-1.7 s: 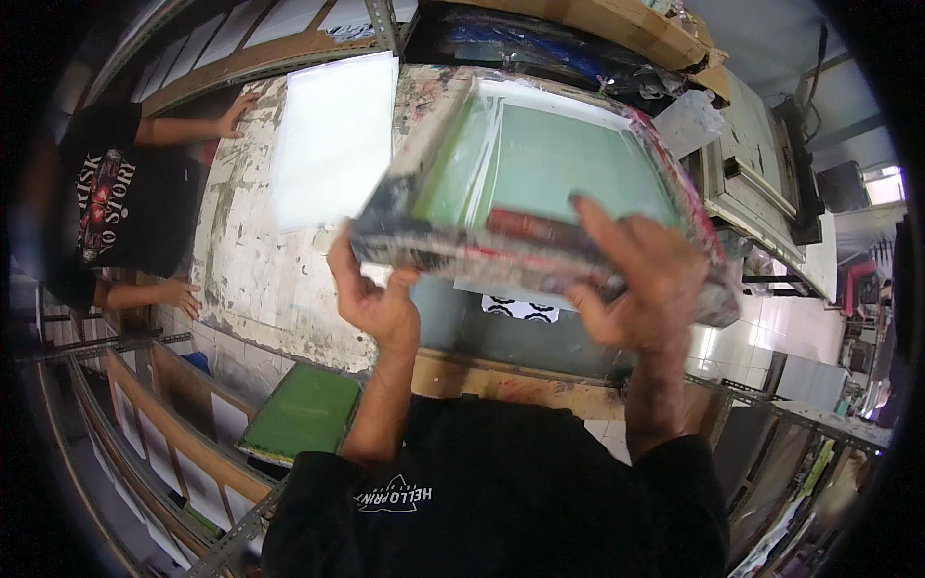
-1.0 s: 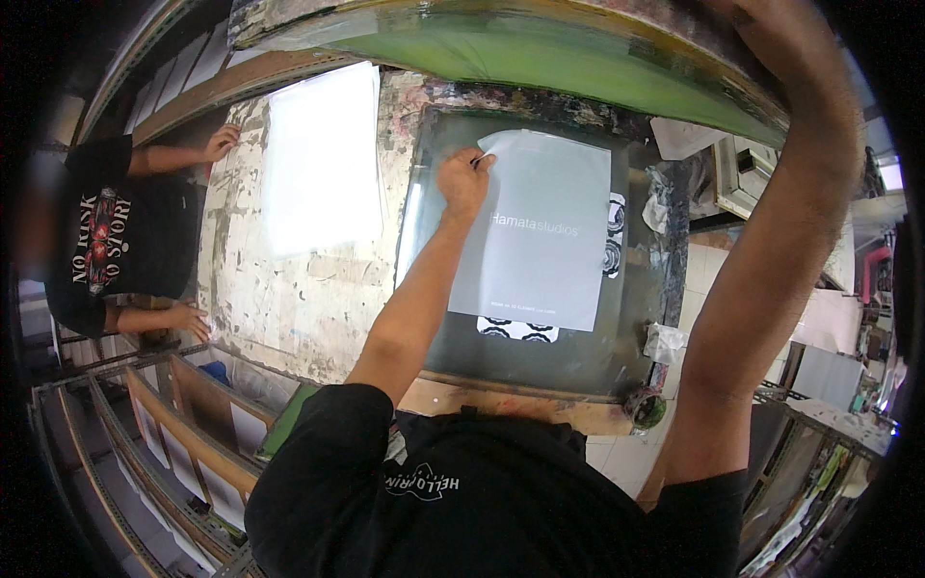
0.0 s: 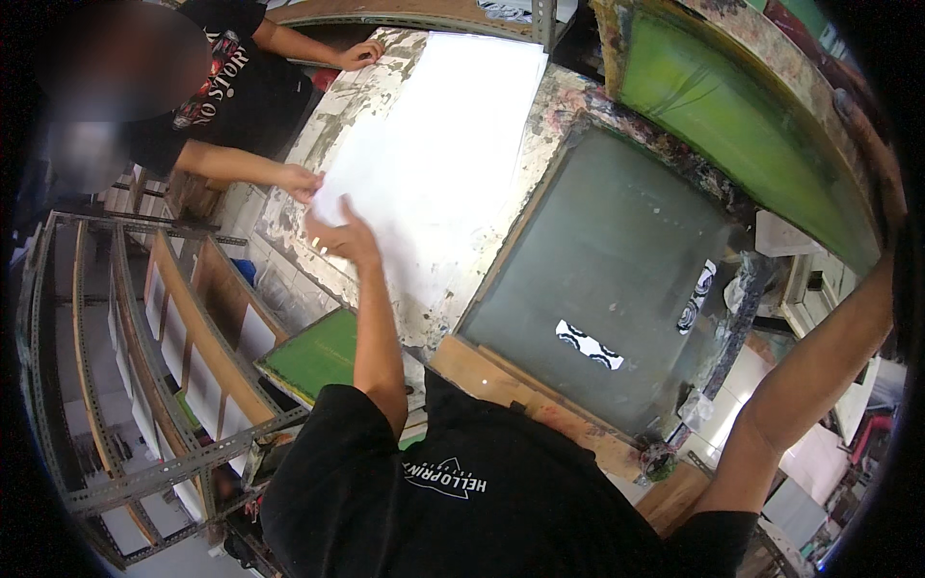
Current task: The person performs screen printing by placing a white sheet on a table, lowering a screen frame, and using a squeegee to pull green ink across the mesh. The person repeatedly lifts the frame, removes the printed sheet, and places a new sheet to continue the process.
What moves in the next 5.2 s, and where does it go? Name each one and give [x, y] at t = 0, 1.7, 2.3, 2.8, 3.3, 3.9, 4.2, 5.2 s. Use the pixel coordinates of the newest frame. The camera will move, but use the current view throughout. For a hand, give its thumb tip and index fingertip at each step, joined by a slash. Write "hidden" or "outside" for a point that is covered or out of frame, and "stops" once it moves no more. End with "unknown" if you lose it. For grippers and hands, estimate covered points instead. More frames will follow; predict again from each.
wooden screen frame with green mesh: [737, 123] [767, 156] [765, 161] [758, 168] [641, 268] [626, 258] [623, 261] [678, 246]
dark red squeegee: hidden hidden hidden hidden [618, 320] [658, 232] [684, 169] [710, 268]
translucent white sheet: hidden [628, 251] [628, 256] [635, 259] hidden hidden hidden [627, 332]
left hand: [346, 198]/[328, 204] [627, 336]/[650, 311] [623, 348]/[650, 319] [636, 339]/[662, 288] [516, 336]/[495, 271] [503, 339]/[490, 293] [503, 343]/[489, 296] [530, 237]/[455, 176]
right hand: [828, 87]/[818, 66] [819, 103]/[830, 88] [808, 101]/[823, 82] [804, 127]/[816, 99] [627, 339]/[636, 304] [648, 249]/[654, 207] [678, 182]/[682, 141] [717, 319]/[749, 255]

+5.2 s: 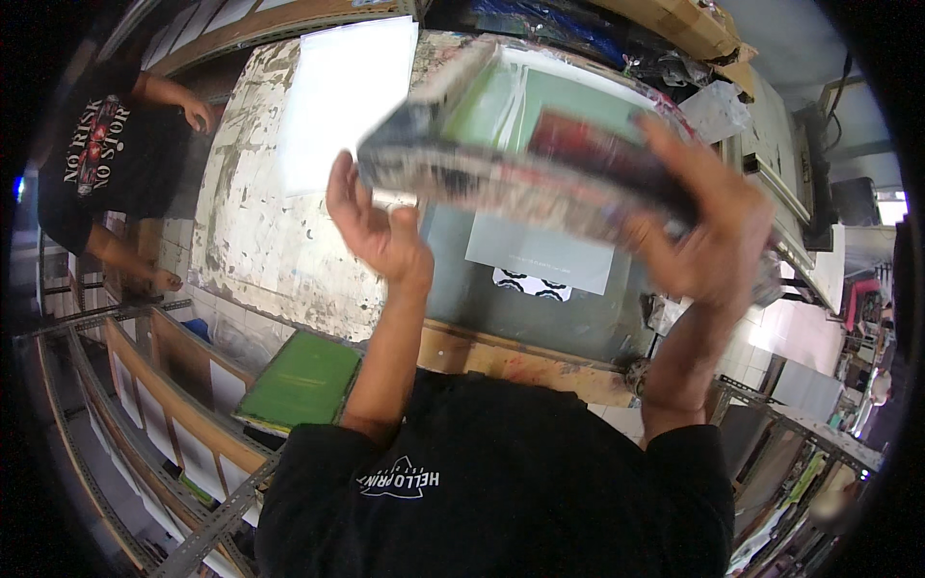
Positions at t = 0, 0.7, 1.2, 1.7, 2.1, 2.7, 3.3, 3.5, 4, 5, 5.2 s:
wooden screen frame with green mesh: [564, 144] hidden hidden [610, 25] [606, 17] [614, 18] [624, 30] [633, 32] [585, 115] [542, 188] [536, 189]
dark red squeegee: [607, 156] hidden hidden hidden hidden hidden hidden hidden hidden [551, 211] [566, 135]
translucent white sheet: [541, 249] [548, 194] [382, 187] [283, 218] [283, 218] [283, 218] [283, 218] [283, 218] hidden hidden hidden
translucent white sheet: hidden hidden hidden hidden hidden [419, 159] [546, 187] [547, 189] [558, 187] hidden hidden
left hand: [413, 190]/[331, 160] [500, 117]/[494, 116] [288, 203]/[288, 204] [373, 164]/[364, 158] [396, 157]/[387, 155] [463, 203]/[459, 185] [572, 265]/[590, 234] [572, 271]/[590, 239] [576, 256]/[588, 214] [451, 305]/[417, 267] [450, 307]/[417, 269]

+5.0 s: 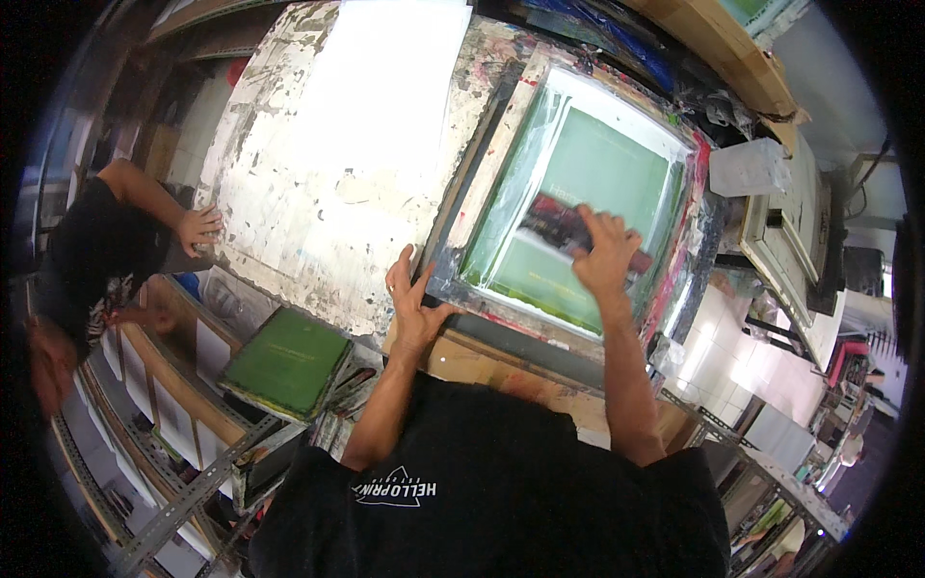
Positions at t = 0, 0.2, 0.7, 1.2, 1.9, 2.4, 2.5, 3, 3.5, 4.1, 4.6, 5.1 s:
wooden screen frame with green mesh: [578, 210] [572, 209] [573, 209] [592, 211] [731, 73] [721, 51] [706, 51] [688, 63] [694, 49] [697, 56] [737, 89] [731, 99]
dark red squeegee: [581, 234] [612, 159] [633, 112] [597, 288] [801, 53] [798, 38] [797, 36] [784, 33] [788, 29] [773, 13] hidden hidden
translucent white sheet: hidden hidden hidden hidden [591, 212] [568, 192] [532, 174] [330, 191] [207, 281] [207, 281] hidden hidden
translucent white sheet: hidden hidden hidden hidden hidden hidden hidden hidden [380, 84] [449, 150] [573, 189] [579, 209]
left hand: [462, 309]/[434, 264] [461, 311]/[434, 267] [462, 313]/[434, 266] [469, 305]/[423, 254] [551, 130]/[540, 109] [496, 119]/[492, 119] [442, 122]/[440, 124] [271, 192]/[254, 199] [425, 146]/[417, 140] [489, 213]/[490, 184] [581, 284]/[603, 257] [582, 308]/[606, 283]
right hand: [579, 251]/[582, 207] [611, 175]/[613, 133] [627, 122]/[622, 92] [590, 295]/[589, 258] [784, 84]/[803, 62] [794, 58]/[816, 45] [795, 61]/[812, 39] [805, 75]/[812, 46] [802, 65]/[802, 33] [798, 67]/[795, 33] [791, 53]/[806, 53] [794, 50]/[797, 47]

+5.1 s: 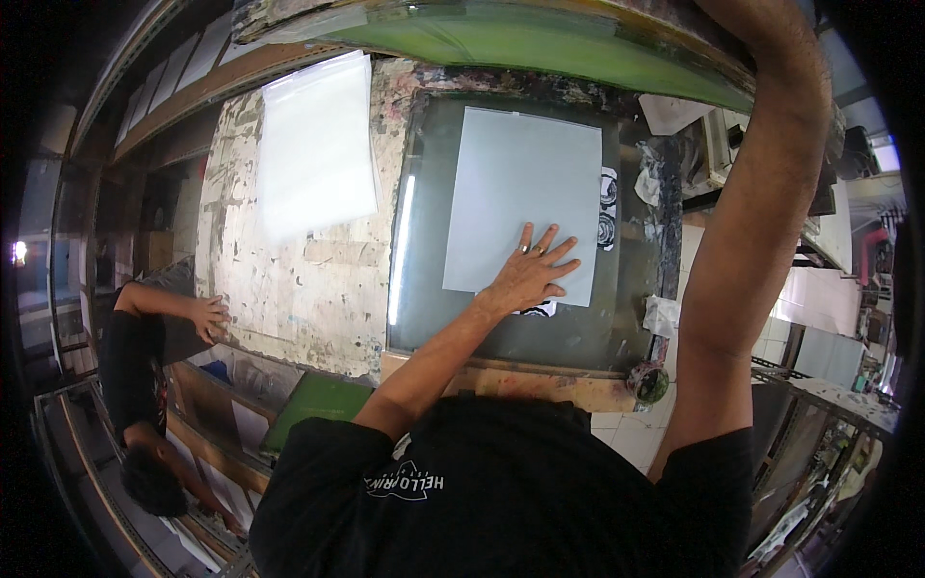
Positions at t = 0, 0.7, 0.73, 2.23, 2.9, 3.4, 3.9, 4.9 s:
wooden screen frame with green mesh: [528, 36] [470, 68] [470, 92] [519, 209] [514, 190] [521, 25] stops
dark red squeegee: hidden [637, 26] [638, 29] [542, 92] [525, 253] hidden hidden outside
translucent white sheet: [526, 202] [518, 216] [518, 216] [518, 216] [518, 216] [527, 205] [496, 185] [221, 325]
left hand: [561, 295]/[577, 264] [503, 257]/[442, 174] [474, 264]/[402, 174] [443, 333]/[407, 300] [403, 278]/[331, 246] [478, 146]/[462, 131] [412, 143]/[410, 145] [368, 194]/[361, 192]
right hand: outside [556, 58]/[585, 15] [579, 88]/[589, 26] [550, 102]/[529, 76] [537, 301]/[535, 225] outside unknown

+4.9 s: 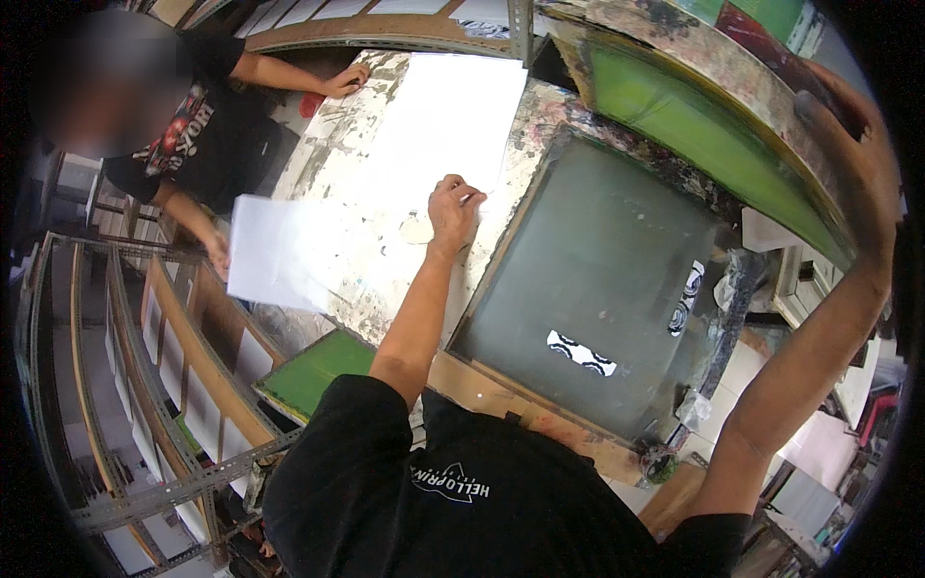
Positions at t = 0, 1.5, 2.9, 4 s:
wooden screen frame with green mesh: [708, 123] [741, 154] [620, 268] [616, 271]
dark red squeegee: [783, 65] hidden [598, 338] [660, 203]
translucent white sheet: [451, 137] [632, 265] hidden hidden
left hand: [484, 196]/[477, 190] [625, 341]/[646, 310] [510, 347]/[486, 299] [505, 353]/[483, 307]
right hand: [799, 101]/[803, 72] [778, 100]/[798, 91] [589, 355]/[593, 309] [661, 216]/[656, 186]

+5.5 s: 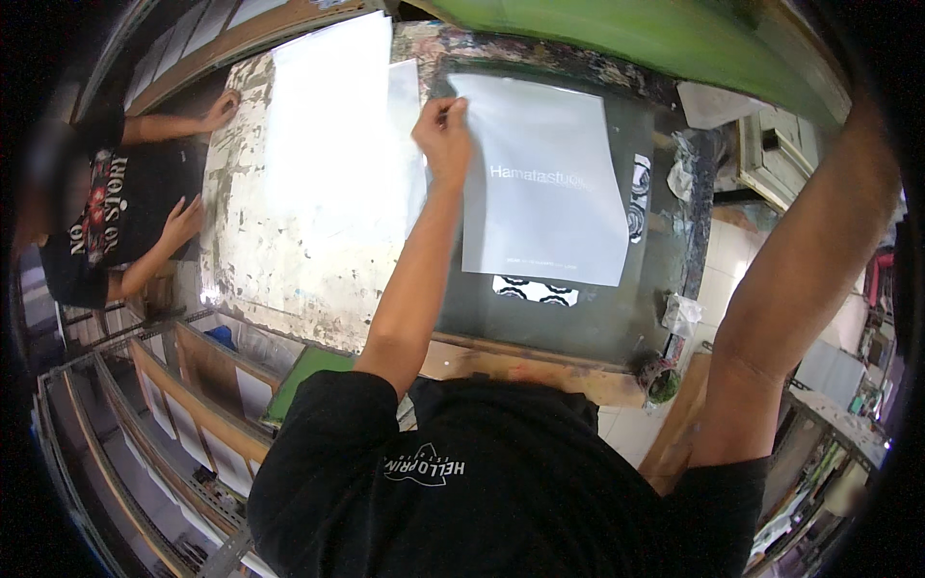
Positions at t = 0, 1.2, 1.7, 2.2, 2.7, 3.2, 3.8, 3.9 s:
wooden screen frame with green mesh: hidden hidden [630, 11] [621, 15] [616, 13] [537, 185] stops
dark red squeegee: hidden hidden hidden hidden hidden [563, 241] [553, 211] [562, 169]
translucent white sheet: [541, 179] [179, 319] [179, 319] hidden hidden hidden hidden hidden
translucent white sheet: [373, 159] [464, 160] [551, 179] [551, 182] [552, 183] [521, 322] hidden hidden
left hand: [461, 105]/[457, 104] [503, 213]/[507, 169] [583, 252]/[601, 207] [578, 270]/[600, 212] [581, 268]/[603, 205] [448, 293]/[379, 210] [459, 312]/[420, 275] [459, 315]/[420, 277]

